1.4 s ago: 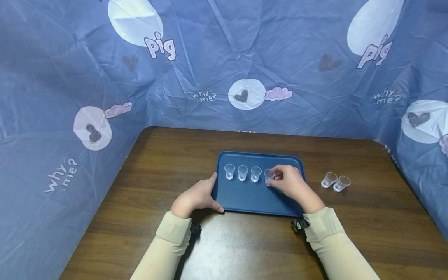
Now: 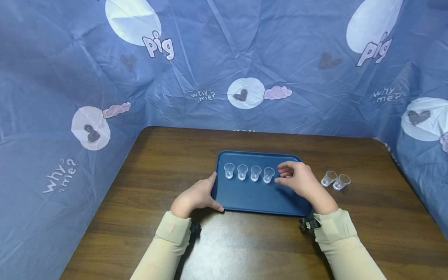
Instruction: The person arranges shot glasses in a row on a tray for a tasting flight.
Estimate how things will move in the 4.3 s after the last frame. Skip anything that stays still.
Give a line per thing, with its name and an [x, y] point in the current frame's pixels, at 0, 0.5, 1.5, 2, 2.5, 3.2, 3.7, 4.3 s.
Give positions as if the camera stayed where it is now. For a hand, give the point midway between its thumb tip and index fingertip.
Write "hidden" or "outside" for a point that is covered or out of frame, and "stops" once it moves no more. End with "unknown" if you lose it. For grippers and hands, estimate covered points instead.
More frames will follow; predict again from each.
right hand: [272, 172] [285, 170] [309, 169] [320, 170] [332, 171] [340, 176] [333, 181] [331, 182]

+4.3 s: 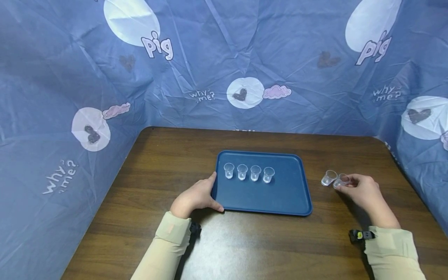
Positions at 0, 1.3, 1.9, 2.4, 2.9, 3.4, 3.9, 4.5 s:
clear shot glass: [341, 182] [347, 176] [327, 172] [310, 173] [297, 173] [288, 175] [283, 176] [282, 177]
right hand: [331, 182] [338, 177] [318, 173] [302, 173] [289, 174] [281, 174] [277, 176] [276, 177]

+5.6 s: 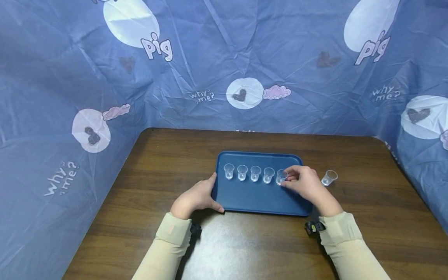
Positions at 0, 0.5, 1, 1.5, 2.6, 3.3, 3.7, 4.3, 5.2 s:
clear shot glass: [329, 178] [329, 178] [329, 178] [329, 178] [329, 178] [329, 178] [328, 178] [328, 178] [315, 176]
right hand: [278, 176] [284, 174] [292, 169] [303, 167] [325, 168] [325, 172] [322, 175] [320, 178] [307, 176]

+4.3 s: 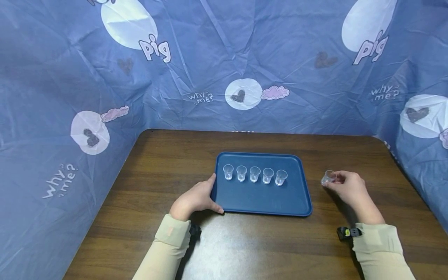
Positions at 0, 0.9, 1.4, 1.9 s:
clear shot glass: [328, 178] [314, 176] [299, 178] [295, 179]
right hand: [320, 178] [306, 176] [292, 177] [289, 179]

